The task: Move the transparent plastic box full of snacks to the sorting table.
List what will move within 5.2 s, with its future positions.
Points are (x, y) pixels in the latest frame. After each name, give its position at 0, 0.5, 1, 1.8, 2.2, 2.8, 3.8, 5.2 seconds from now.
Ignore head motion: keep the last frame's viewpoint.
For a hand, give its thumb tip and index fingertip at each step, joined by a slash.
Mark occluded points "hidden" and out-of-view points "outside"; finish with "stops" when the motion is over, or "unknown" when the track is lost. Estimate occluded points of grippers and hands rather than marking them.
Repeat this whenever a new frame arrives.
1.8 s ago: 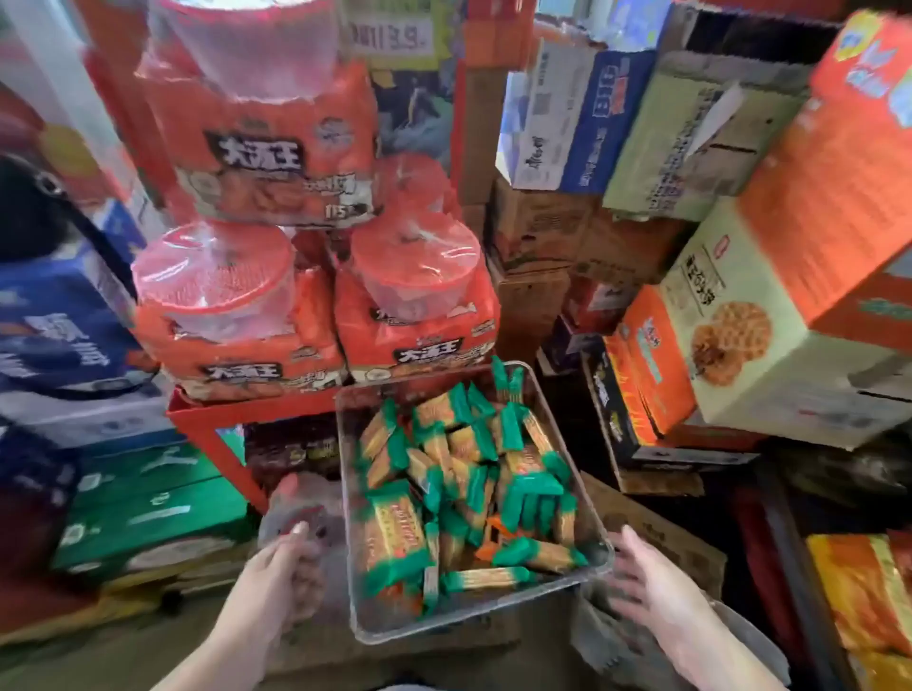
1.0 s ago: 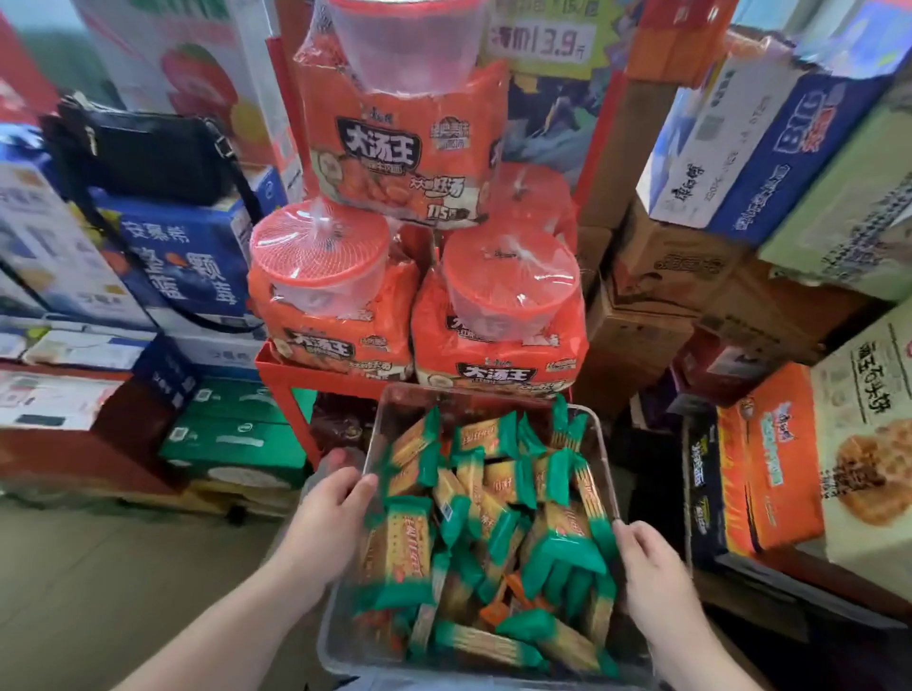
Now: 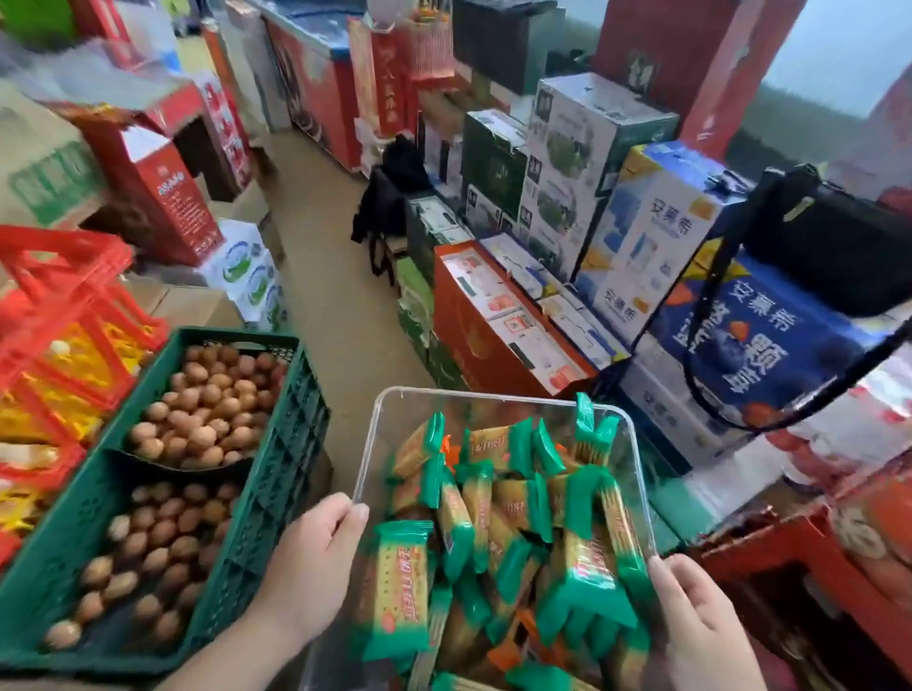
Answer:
transparent plastic box of snacks: (499, 553) (384, 367) (386, 221) (318, 126) (305, 91) (291, 58) (243, 23) (183, 52)
left hand: (359, 503)/(339, 548) (277, 347)/(268, 372) (310, 213)/(307, 217) (262, 112)/(258, 117) (255, 78)/(255, 84) (251, 43)/(251, 51) (209, 15)/(214, 17) (151, 45)/(158, 50)
right hand: (637, 561)/(653, 605) (475, 349)/(484, 371) (448, 195)/(451, 213) (366, 111)/(371, 122) (343, 73)/(346, 83) (324, 44)/(328, 53) (262, 10)/(267, 12) (195, 38)/(200, 37)

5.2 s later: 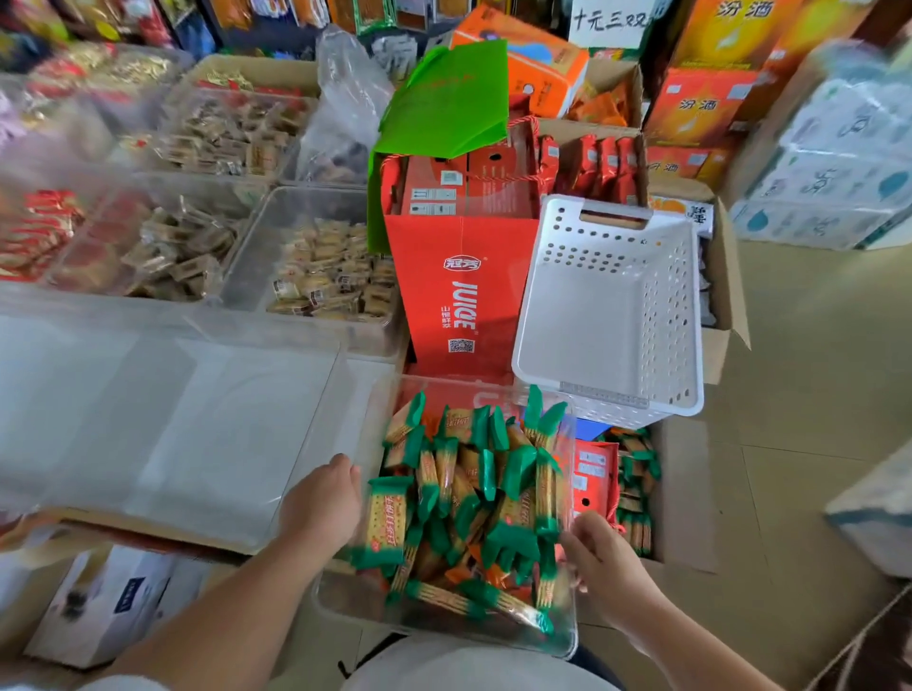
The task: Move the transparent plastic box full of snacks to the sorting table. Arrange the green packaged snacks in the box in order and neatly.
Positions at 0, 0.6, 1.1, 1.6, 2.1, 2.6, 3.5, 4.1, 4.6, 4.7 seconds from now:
green cracker packet: (383, 521) (375, 509) (368, 498) (339, 476) (344, 470) (364, 481) (345, 476) (355, 462) (349, 434) (355, 426)
green cracker packet: (405, 419) (405, 419) (405, 419) (405, 419) (405, 419) (405, 419) (405, 419) (405, 419) (379, 429) (380, 427)
green cracker packet: hidden hidden hidden (406, 449) (406, 449) (406, 449) (409, 455) (419, 442) (400, 472) (401, 473)
left hand: (352, 457)/(345, 478) (415, 524)/(405, 457) (377, 505)/(387, 449) (358, 468)/(364, 424) (357, 461)/(361, 422) (378, 471)/(385, 431) (354, 463)/(356, 428) (359, 450)/(362, 423) (353, 425)/(350, 406) (360, 417)/(360, 391)
right hand: (563, 537)/(577, 556) (567, 532)/(573, 550) (476, 491)/(510, 435) (423, 440)/(465, 403) (424, 454)/(439, 427) (425, 425)/(447, 398) (403, 477)/(411, 431) (410, 467)/(422, 443) (381, 498)/(406, 481) (381, 498)/(412, 482)

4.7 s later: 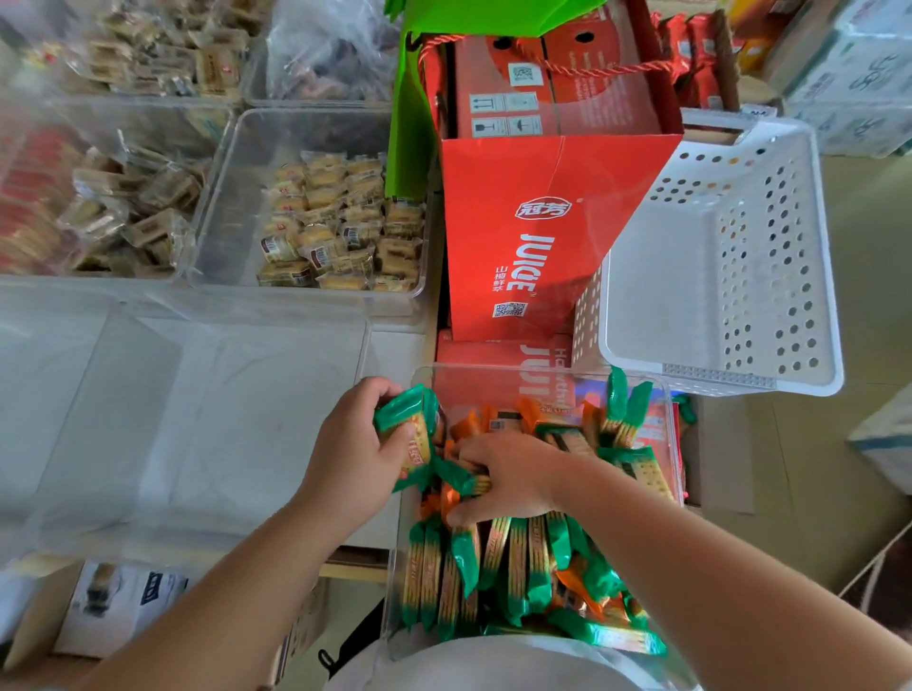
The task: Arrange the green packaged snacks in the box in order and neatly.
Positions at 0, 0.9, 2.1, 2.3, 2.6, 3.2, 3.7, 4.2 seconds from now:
green cracker packet: (408, 437) (439, 403) (445, 409) (445, 415) (444, 417) (444, 419) (457, 411) (447, 409)
green cracker packet: (425, 420) (461, 398) (458, 404) (461, 406) (464, 405) (462, 404) (466, 400) (457, 399)
green cracker packet: (460, 477) (457, 463) (481, 488) (484, 490) (484, 489) (484, 490) (495, 454) (482, 449)
left hand: (409, 421)/(406, 389) (432, 402)/(434, 391) (429, 419)/(434, 430) (435, 425)/(436, 437) (427, 435)/(430, 456) (441, 427)/(441, 424) (444, 431)/(435, 402) (466, 489)/(467, 471)
right hand: (446, 517)/(474, 487) (443, 487)/(460, 441) (470, 514)/(478, 490) (473, 519)/(477, 487) (470, 519)/(474, 489) (470, 517)/(474, 488) (479, 472)/(483, 451) (467, 451)/(474, 454)

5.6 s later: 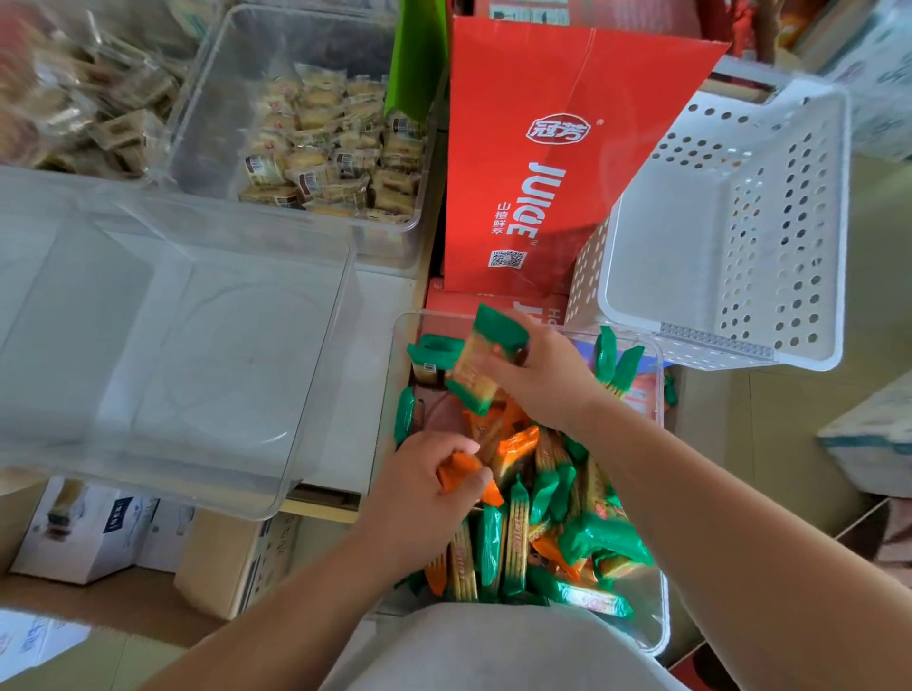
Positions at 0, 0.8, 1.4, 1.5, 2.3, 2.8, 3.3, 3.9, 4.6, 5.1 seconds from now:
green cracker packet: (486, 359) (421, 389) (426, 379) (426, 374) stops
green cracker packet: (606, 356) (606, 356) (606, 356) (606, 356) (606, 356) (585, 353) (484, 399) (434, 409) (425, 414) (425, 414)
orange cracker packet: (470, 477) (470, 490) (477, 497) (478, 495) (478, 489) (485, 477) (478, 473) (491, 480) (478, 473) (509, 430)
left hand: (486, 466)/(481, 445) (481, 503)/(479, 453) (481, 513)/(476, 469) (481, 513)/(478, 462) (481, 509)/(476, 452) (498, 497)/(477, 449) (511, 495)/(484, 471) (511, 527)/(482, 463) (461, 512)/(465, 465) (477, 522)/(470, 453)
right hand: (475, 350)/(484, 339) (393, 415)/(445, 414) (406, 411)/(443, 415) (424, 405)/(446, 410) (474, 372)/(495, 376) (589, 389)/(588, 377) (487, 405)/(474, 369) (441, 419)/(443, 403) (463, 516)/(444, 446) (493, 436)/(504, 398)

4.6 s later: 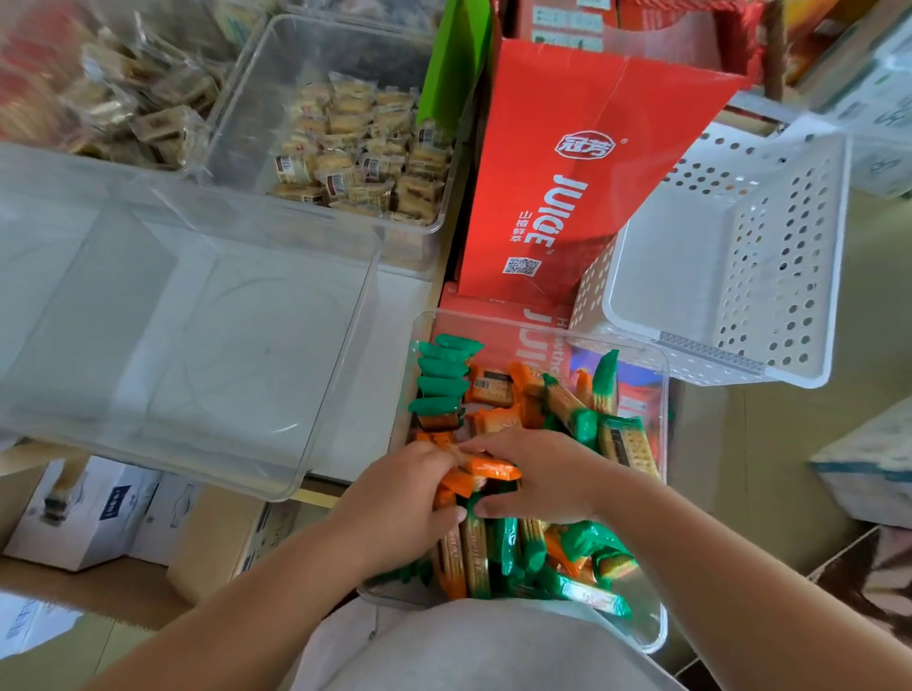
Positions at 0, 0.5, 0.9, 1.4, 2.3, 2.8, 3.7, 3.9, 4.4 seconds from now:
orange cracker packet: (487, 467) (517, 425) (588, 500) (564, 536) (555, 539) stops
orange cracker packet: (456, 487) (443, 479) (443, 493) (429, 489) (596, 366) stops
green cracker packet: hidden hidden hidden hidden hidden (502, 522) (538, 463) (528, 464) (527, 463)
left hand: (471, 503)/(476, 458) (485, 513)/(480, 448) (467, 530)/(472, 446) (444, 487)/(467, 459) (447, 488)/(438, 485) (419, 526)/(435, 498) (417, 507)/(434, 485) (447, 516)/(454, 479) (466, 513)/(464, 468)
right hand: (473, 507)/(455, 440) (507, 429)/(517, 395) (577, 485)/(584, 458) (548, 537)/(555, 468) (555, 418)/(565, 402) (483, 528)/(463, 491) (544, 489)/(535, 445) (535, 480)/(516, 434) (524, 463)/(518, 439)

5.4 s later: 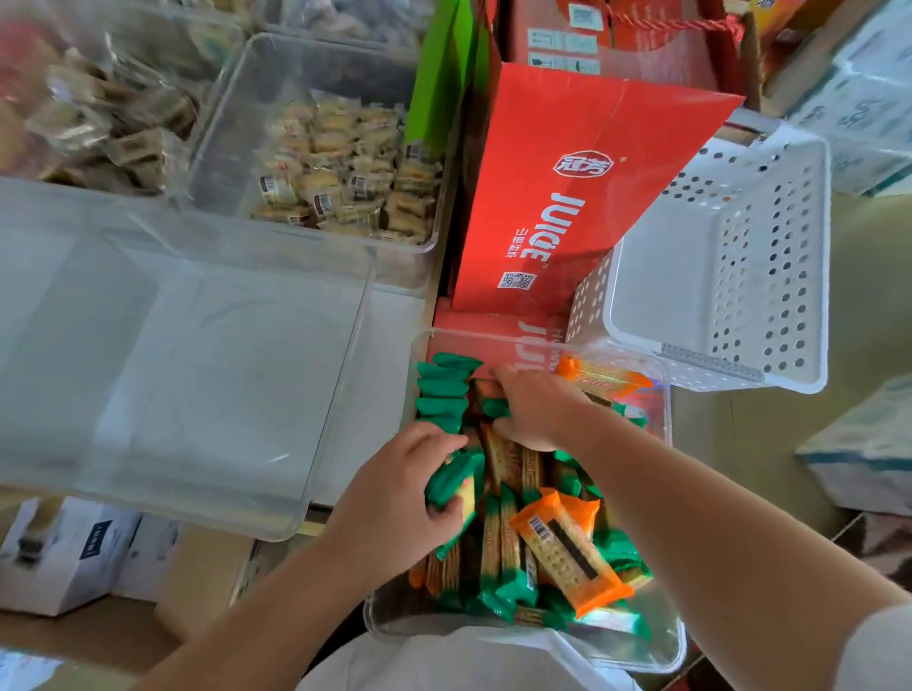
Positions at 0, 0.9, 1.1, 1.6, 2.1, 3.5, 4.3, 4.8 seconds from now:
green cracker packet: (494, 409) (501, 410) (503, 390) (498, 392) (506, 371) stops
green cracker packet: (456, 496) (465, 535) (465, 525) (466, 522) (460, 467) (506, 398) (485, 401) (496, 394)
green cracker packet: (467, 473) hidden hidden (458, 485) (411, 435) (487, 461) (472, 469) (466, 415)
left hand: (461, 504)/(469, 439) (474, 539)/(494, 433) (477, 537)/(484, 430) (470, 532)/(482, 434) (458, 469)/(438, 369) (505, 476)/(500, 444) (487, 473)/(480, 458) (484, 401)/(474, 372)
right hand: (495, 419)/(499, 385) (497, 429)/(475, 411) (498, 400)/(502, 383) (495, 395)/(504, 363) (499, 410)/(490, 375) (520, 408)/(517, 371) (496, 410)/(503, 378) (510, 424)/(510, 395)

